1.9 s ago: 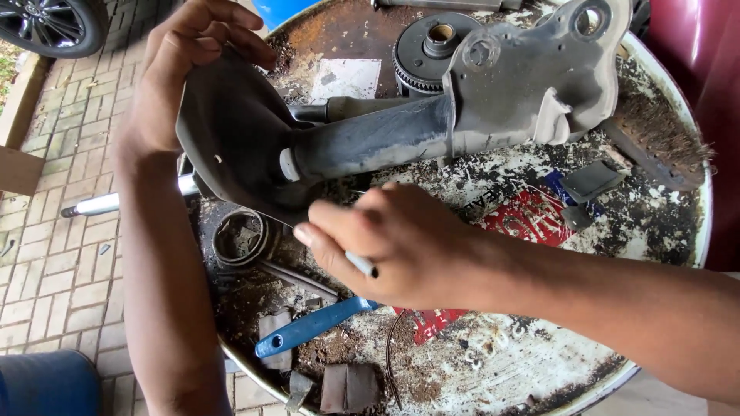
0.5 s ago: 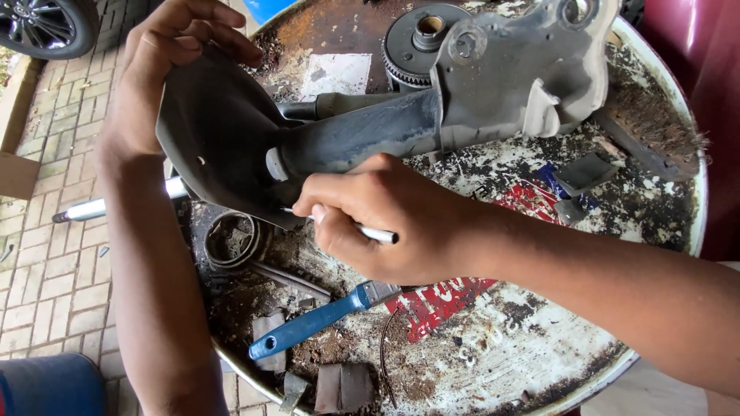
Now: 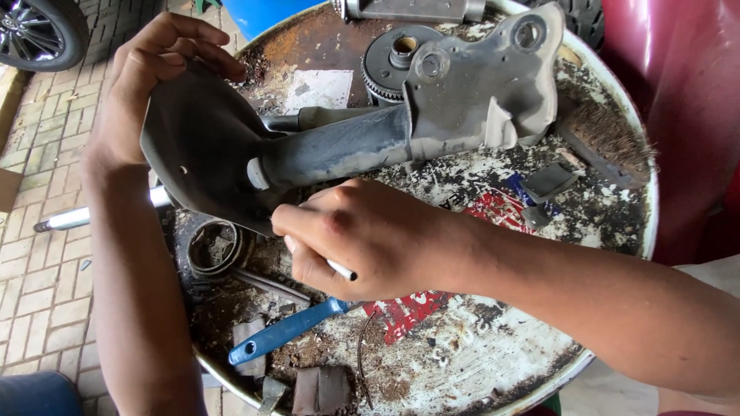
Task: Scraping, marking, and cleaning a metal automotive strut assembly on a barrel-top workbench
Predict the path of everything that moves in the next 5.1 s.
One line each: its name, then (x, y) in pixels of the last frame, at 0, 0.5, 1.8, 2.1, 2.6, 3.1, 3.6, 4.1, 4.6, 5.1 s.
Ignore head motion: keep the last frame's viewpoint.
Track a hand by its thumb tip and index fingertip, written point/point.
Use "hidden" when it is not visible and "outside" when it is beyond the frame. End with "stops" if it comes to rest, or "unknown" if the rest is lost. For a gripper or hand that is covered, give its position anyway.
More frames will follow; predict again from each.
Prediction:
metal automotive strut assembly: (310, 156) (307, 155) (282, 230) (260, 241) (261, 242) (261, 233) (262, 222) (266, 203) (271, 190) (272, 184)
thin white pen-like tool: (335, 267) (330, 274) (310, 315) (336, 205) (321, 174) (313, 204) (310, 203) (310, 214) (307, 217) (314, 195)
left hand: (175, 64)/(223, 43) (172, 59)/(221, 41) (175, 141)/(269, 111) (86, 108)/(267, 108) (36, 133)/(282, 119) (157, 269)/(247, 76) (156, 195)/(267, 86) (166, 115)/(250, 66) (173, 93)/(230, 40) (159, 64)/(217, 34)
right hand: (300, 248)/(317, 252) (292, 250)/(312, 246) (260, 299)/(286, 303) (272, 241)/(342, 247) (282, 213)/(318, 208) (267, 230)/(309, 221) (270, 226)/(310, 215) (266, 228)/(306, 221) (268, 226)/(311, 218) (272, 211)/(306, 202)

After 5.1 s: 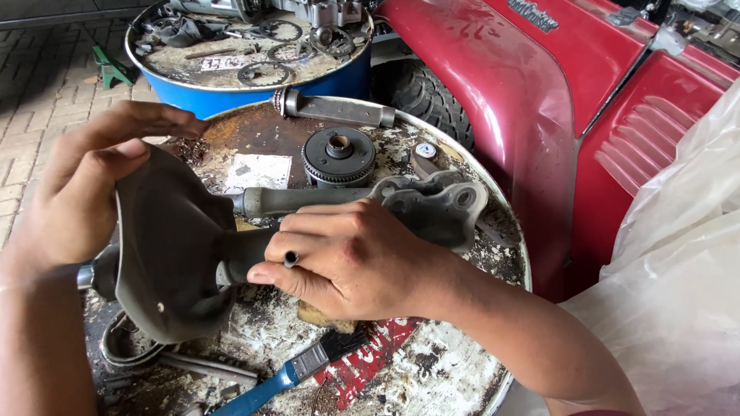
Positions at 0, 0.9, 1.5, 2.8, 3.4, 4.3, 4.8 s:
metal automotive strut assembly: (240, 254) (254, 282) (254, 282) (216, 297) (233, 292) (254, 284) (246, 277)
thin white pen-like tool: (290, 260) (259, 329) (263, 354) (280, 306) (277, 382) (274, 386) (263, 359)
left hand: (133, 150)/(188, 128) (131, 241)/(225, 194) (97, 224)/(226, 197) (142, 230)/(232, 199) (151, 225)/(235, 200) (155, 222)/(238, 199) (145, 217)/(236, 198)
right hand: (256, 276)/(281, 267) (245, 338)/(290, 318) (247, 353)/(289, 329) (235, 315)/(211, 276) (233, 391)/(201, 379) (252, 404)/(236, 389) (225, 354)/(195, 332)

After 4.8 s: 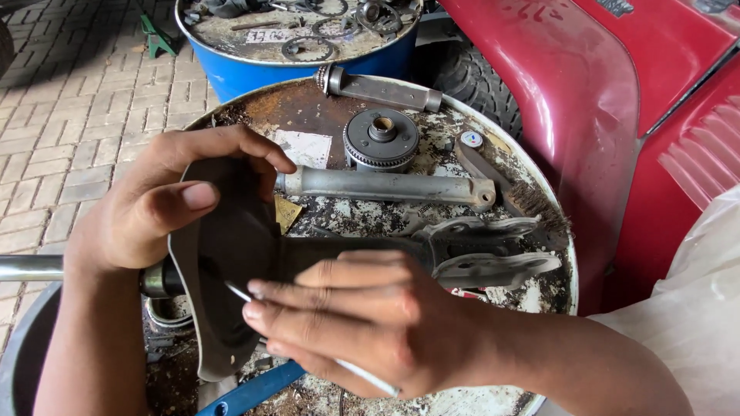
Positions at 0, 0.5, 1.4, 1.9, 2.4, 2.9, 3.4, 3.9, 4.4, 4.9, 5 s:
metal automotive strut assembly: (295, 257) (288, 259) (271, 247) (289, 231) (306, 248) (310, 246) (295, 242) (261, 269) (273, 270) (265, 285) (294, 266)
thin white pen-like tool: (312, 343) (339, 335) (314, 334) (264, 296) (269, 299) (275, 303) (281, 306) (333, 260) (340, 270) (337, 296) (322, 345)
left hand: (207, 188)/(287, 175) (209, 193)/(286, 174) (194, 205)/(288, 175) (198, 191)/(292, 177) (205, 191)/(298, 178) (213, 193)/(297, 177) (206, 197)/(293, 178) (185, 215)/(281, 187) (200, 219)/(284, 192) (210, 217)/(287, 186) (211, 217)/(288, 186)
right hand: (275, 334)/(249, 309) (297, 327)/(274, 309) (274, 329)/(253, 304) (295, 337)/(263, 316) (326, 374)/(307, 366) (314, 362)/(351, 357) (313, 336)/(304, 328) (301, 262)/(276, 232) (309, 276)/(284, 242) (301, 306)/(274, 272) (294, 349)/(260, 322)

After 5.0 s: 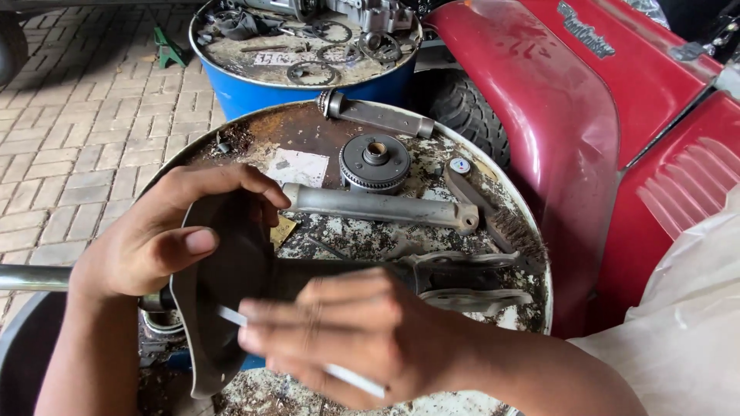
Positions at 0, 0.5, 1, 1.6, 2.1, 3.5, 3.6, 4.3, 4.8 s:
metal automotive strut assembly: (283, 281) (288, 282) (294, 282) (299, 281) (295, 282) (298, 284) (291, 272) (301, 277) (297, 268)
thin white pen-like tool: (303, 352) (302, 369) (264, 356) (258, 378) (265, 368) (330, 366) (343, 330) (344, 336) (347, 343)
right hand: (278, 355)/(250, 329) (293, 387)/(259, 365) (291, 390)/(249, 366) (295, 404)/(259, 377) (295, 405)/(267, 385) (308, 352)/(283, 353) (313, 325)/(288, 321) (320, 329)/(291, 327) (323, 318)/(296, 317)

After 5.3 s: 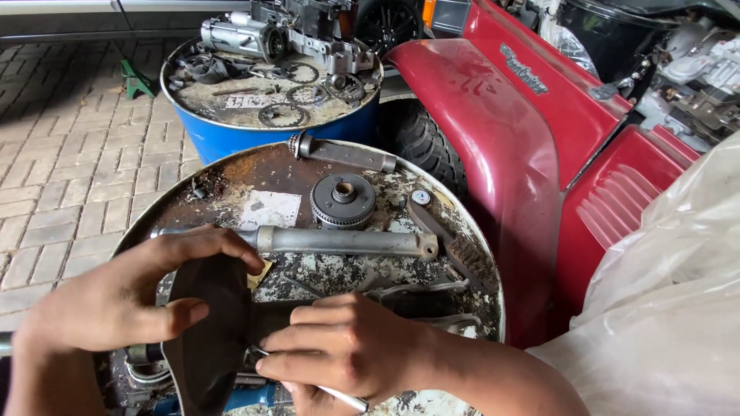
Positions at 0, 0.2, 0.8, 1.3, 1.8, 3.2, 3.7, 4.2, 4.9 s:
metal automotive strut assembly: (266, 319) (260, 323) (248, 336) (241, 334) (243, 340) (265, 333) (262, 334) (260, 332) (236, 339)
thin white pen-like tool: (312, 384) (311, 388) (309, 378) (309, 373) (262, 384) (227, 412) (228, 415) (230, 412) (278, 388)
left hand: (207, 311)/(261, 272) (231, 307)/(267, 250) (280, 300)/(304, 277) (282, 297)/(289, 299) (273, 302)/(282, 308) (276, 298)/(292, 297) (277, 298)/(301, 280) (273, 296)/(296, 279) (271, 303)/(282, 291)
right hand: (288, 368)/(263, 368) (285, 370)/(261, 368) (275, 371)/(257, 369) (280, 365)/(256, 366) outside/(228, 404) outside/(237, 410) outside/(236, 408) outside/(239, 403) (255, 411)/(248, 415)

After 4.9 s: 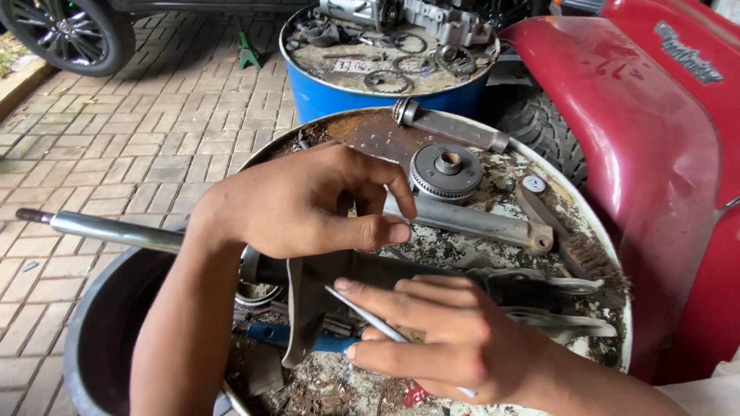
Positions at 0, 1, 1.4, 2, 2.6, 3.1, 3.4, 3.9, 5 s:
metal automotive strut assembly: (358, 269) (364, 280) (364, 280) (363, 277) (367, 277) (359, 280) (360, 280) (370, 275) (374, 274)
thin white pen-like tool: (391, 333) (396, 364) (388, 372) (392, 366) (386, 358) (393, 362) (363, 379) (401, 361) (398, 348)
left hand: (406, 236)/(408, 233) (407, 238)/(419, 216) (408, 240)/(423, 214) (406, 240)/(423, 213) (407, 241)/(425, 214) (403, 240)/(424, 215) (406, 240)/(424, 215) (411, 241)/(428, 214) (411, 240)/(429, 212)
right hand: (365, 349)/(357, 352) (388, 392)/(370, 384) (382, 408)/(379, 398) (379, 393)/(359, 393) (371, 381)/(354, 384) (371, 371)/(353, 384) outside/(364, 398) (390, 376)/(386, 383) (381, 358)/(367, 385)

